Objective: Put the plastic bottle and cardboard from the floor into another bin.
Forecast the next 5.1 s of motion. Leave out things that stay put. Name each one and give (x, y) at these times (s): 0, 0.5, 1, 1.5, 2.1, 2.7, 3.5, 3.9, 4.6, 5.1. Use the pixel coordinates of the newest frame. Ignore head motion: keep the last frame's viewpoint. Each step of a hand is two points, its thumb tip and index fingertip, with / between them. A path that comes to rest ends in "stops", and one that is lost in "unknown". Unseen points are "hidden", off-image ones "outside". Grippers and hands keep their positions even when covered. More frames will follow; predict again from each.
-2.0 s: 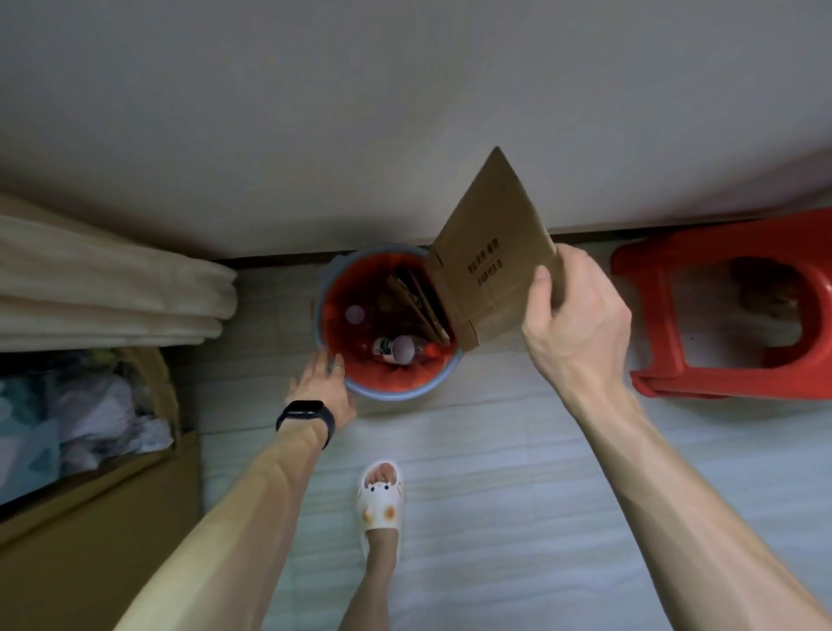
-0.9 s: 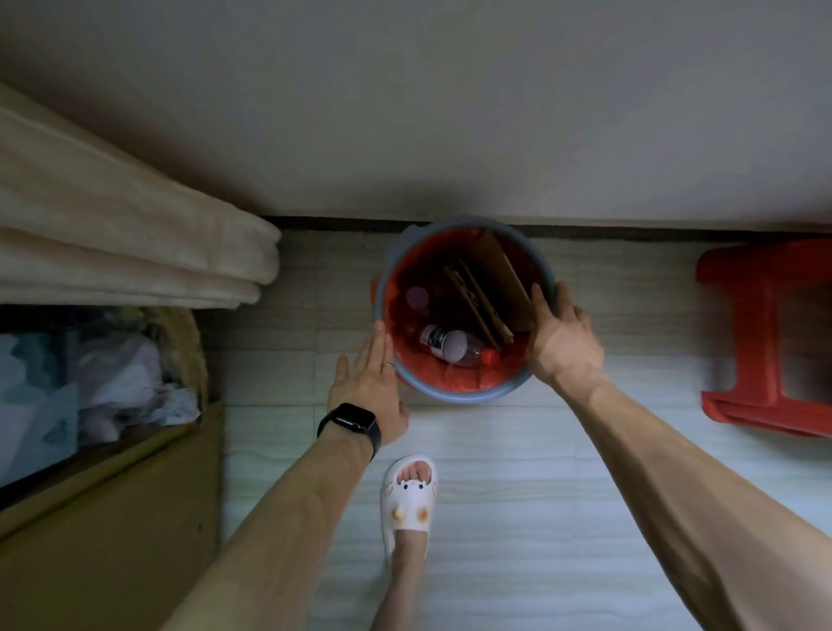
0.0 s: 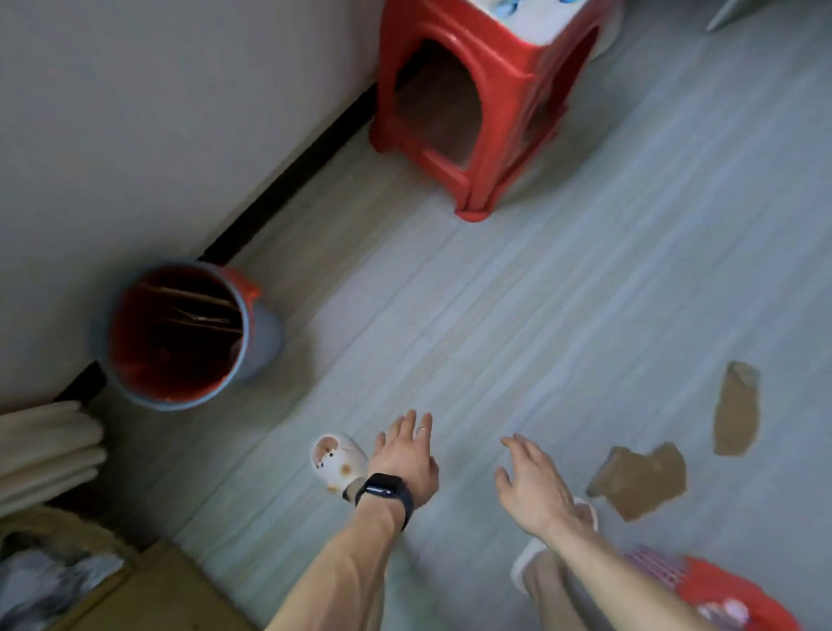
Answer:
small torn cardboard scrap: (611, 476) (611, 476) (611, 476) (595, 472) (492, 420) (278, 401) (118, 235) (139, 248) hidden hidden
wide torn cardboard piece: (650, 480) (650, 480) (650, 480) (648, 497) (552, 476) (295, 425) (139, 264) (154, 269) hidden hidden
left hand: (430, 454)/(426, 408) (655, 512)/(652, 465) (651, 489)/(649, 457) (622, 464)/(608, 462) (499, 418)/(498, 417) (232, 403)/(235, 386) (177, 418)/(139, 384) (181, 419)/(138, 385) (184, 426)/(169, 387) (478, 450)/(468, 419)
right hand: (500, 469)/(506, 438) (735, 559)/(741, 543) (699, 487)/(717, 475) (671, 487)/(677, 486) (580, 459)/(593, 469) (290, 395)/(299, 388) (105, 236)/(129, 223) (133, 252)/(146, 242) (290, 393)/(298, 367) (547, 439)/(541, 422)

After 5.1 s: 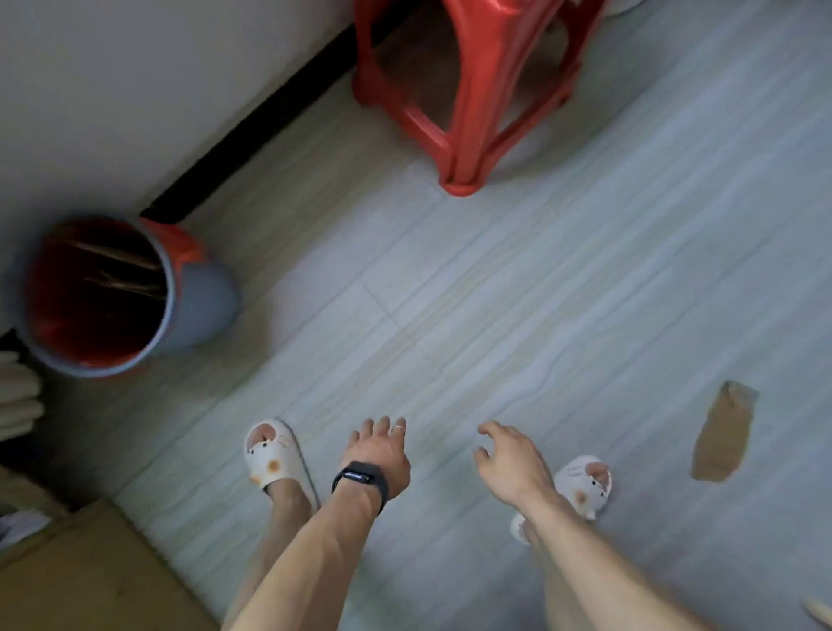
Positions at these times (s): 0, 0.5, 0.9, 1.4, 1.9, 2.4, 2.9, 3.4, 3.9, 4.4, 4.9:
long cardboard strip: (724, 432) (724, 432) (724, 428) (639, 426) (526, 395) (151, 319) (11, 231) (109, 255) hidden hidden hidden
left hand: (401, 453)/(399, 415) (657, 413)/(654, 384) (638, 415)/(655, 383) (669, 384)/(661, 350) (468, 357)/(452, 355) (127, 398)/(116, 380) (88, 404)/(44, 357) (114, 402)/(56, 360) (118, 407)/(62, 362) (110, 417)/(111, 389) (376, 553)/(387, 508)
right hand: (480, 447)/(479, 427) (752, 438)/(766, 445) (707, 442)/(747, 458) (643, 453)/(654, 456) (583, 409)/(591, 409) (182, 317)/(195, 309) outside/(0, 188) (124, 268)/(120, 240) (145, 278)/(124, 237) (183, 439)/(199, 374) outside/(549, 597)

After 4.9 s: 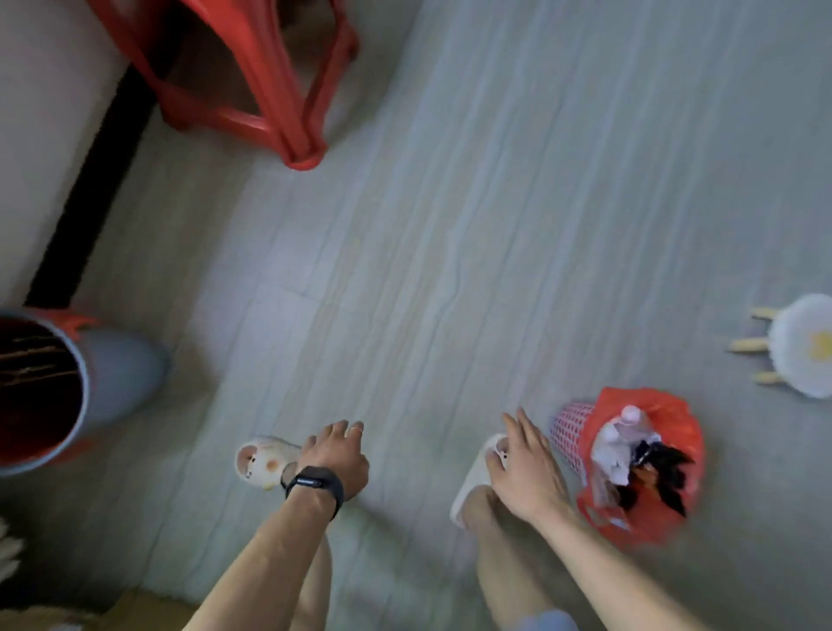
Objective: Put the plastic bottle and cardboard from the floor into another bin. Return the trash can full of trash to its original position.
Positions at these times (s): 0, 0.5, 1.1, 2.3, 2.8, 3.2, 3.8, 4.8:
mesh trash basket with red bag: (633, 462) (617, 467) (603, 447) outside outside outside outside outside
left hand: (362, 450)/(360, 419) (610, 446)/(613, 406) (597, 442)/(598, 405) unknown
right hand: (493, 449)/(507, 412) (685, 525)/(692, 540) (664, 497)/(655, 509) unknown

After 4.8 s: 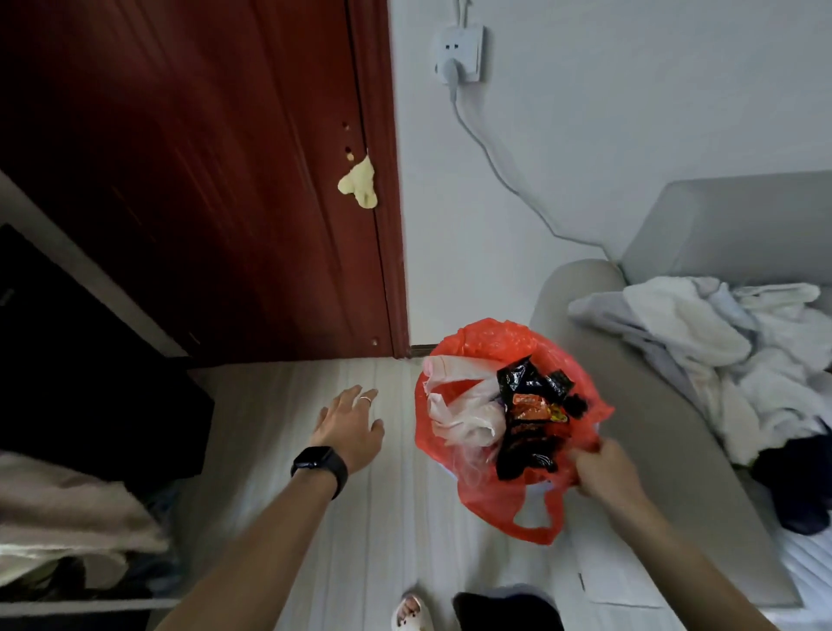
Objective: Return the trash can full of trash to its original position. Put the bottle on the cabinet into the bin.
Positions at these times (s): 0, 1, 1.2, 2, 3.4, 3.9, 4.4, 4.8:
mesh trash basket with red bag: (510, 414) (495, 341) (491, 359) (487, 356) (493, 342) (493, 342) (493, 342) hidden
left hand: (380, 416)/(372, 383) (440, 286)/(441, 263) (449, 284)/(458, 258) (444, 294)/(463, 268) (453, 287)/(461, 258) (388, 211)/(376, 194) (174, 295)/(126, 264) unknown
right hand: (568, 455)/(564, 462) (526, 354)/(528, 360) (512, 371)/(517, 379) (487, 381)/(502, 385) (489, 331)/(487, 336) (437, 172)/(432, 176) (283, 168)/(260, 166) outside

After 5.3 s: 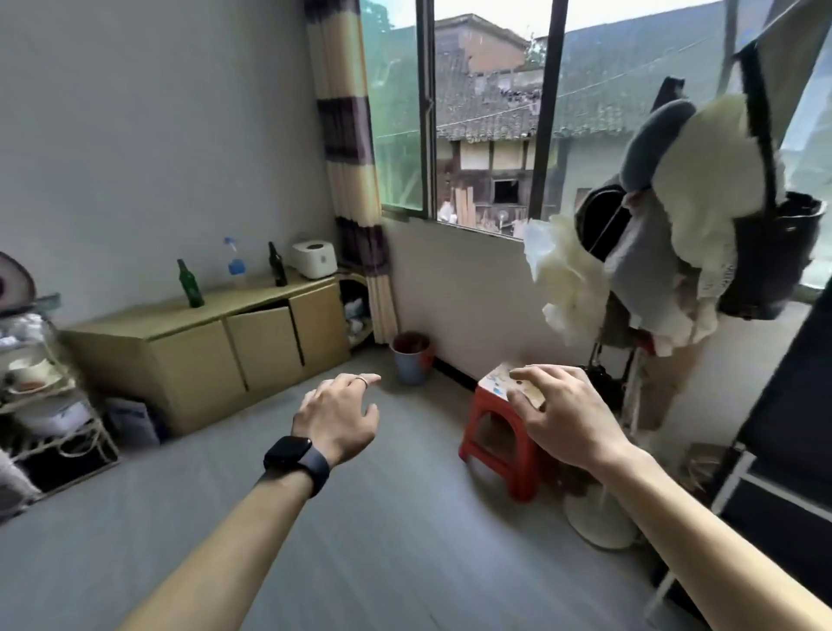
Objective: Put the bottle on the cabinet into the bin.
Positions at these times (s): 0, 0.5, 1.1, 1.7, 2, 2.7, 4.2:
clear plastic bottle with blue cap: (235, 263) (235, 263) (235, 263) (235, 263) (235, 263) (235, 263) (293, 272)
dark green glass bottle: (277, 265) (277, 265) (277, 265) (277, 265) (277, 265) (277, 265) (306, 268)
left hand: (373, 403)/(377, 374) (247, 322)/(247, 307) (206, 269)/(205, 261) (199, 233)/(200, 226) (196, 218)/(196, 212) (211, 230)/(207, 226) (287, 244)/(289, 243)
right hand: (511, 390)/(508, 372) (343, 299)/(341, 291) (276, 248)/(277, 248) (249, 220)/(250, 216) (242, 207)/(243, 206) (250, 230)/(256, 229) (305, 246)/(306, 249)

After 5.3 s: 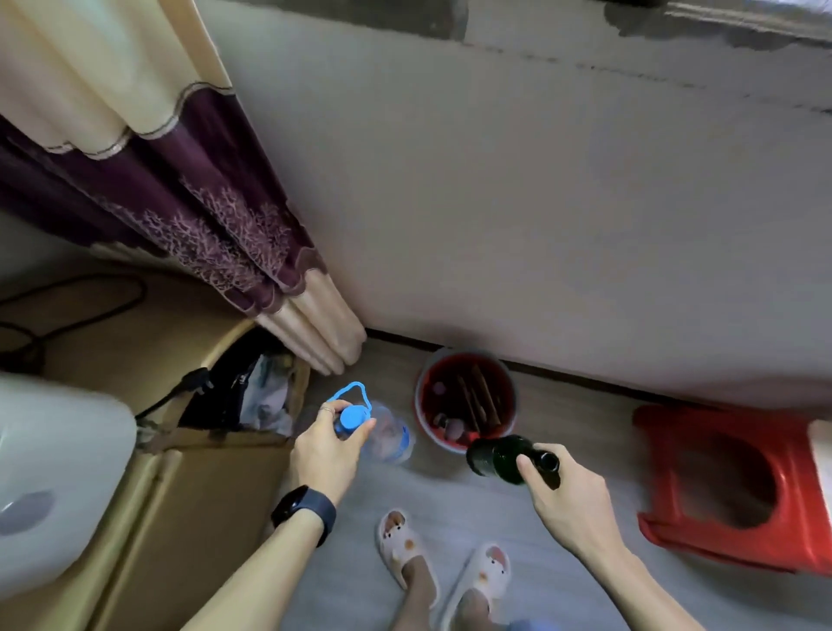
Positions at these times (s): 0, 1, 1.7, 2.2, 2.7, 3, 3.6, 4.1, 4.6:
clear plastic bottle with blue cap: (378, 432) (370, 412) (390, 428) (457, 481) (493, 413) (474, 379) (476, 373) (479, 386) (487, 387)
dark green glass bottle: (508, 461) (440, 406) (428, 399) hidden hidden hidden hidden hidden hidden
left hand: (372, 419)/(352, 413) (340, 379)/(327, 381) (370, 395)/(360, 387) (450, 410)/(446, 396) (422, 417)/(415, 397) (422, 443)/(419, 409) (418, 449)/(419, 413) (422, 445)/(421, 412) (419, 441)/(420, 416)
right hand: (522, 460)/(528, 454) (433, 413)/(442, 402) (422, 434)/(430, 427) (441, 451)/(454, 405) (493, 389)/(513, 376) (475, 365)/(494, 354) (475, 369)/(495, 357) (480, 376)/(500, 369) (489, 389)/(502, 373)

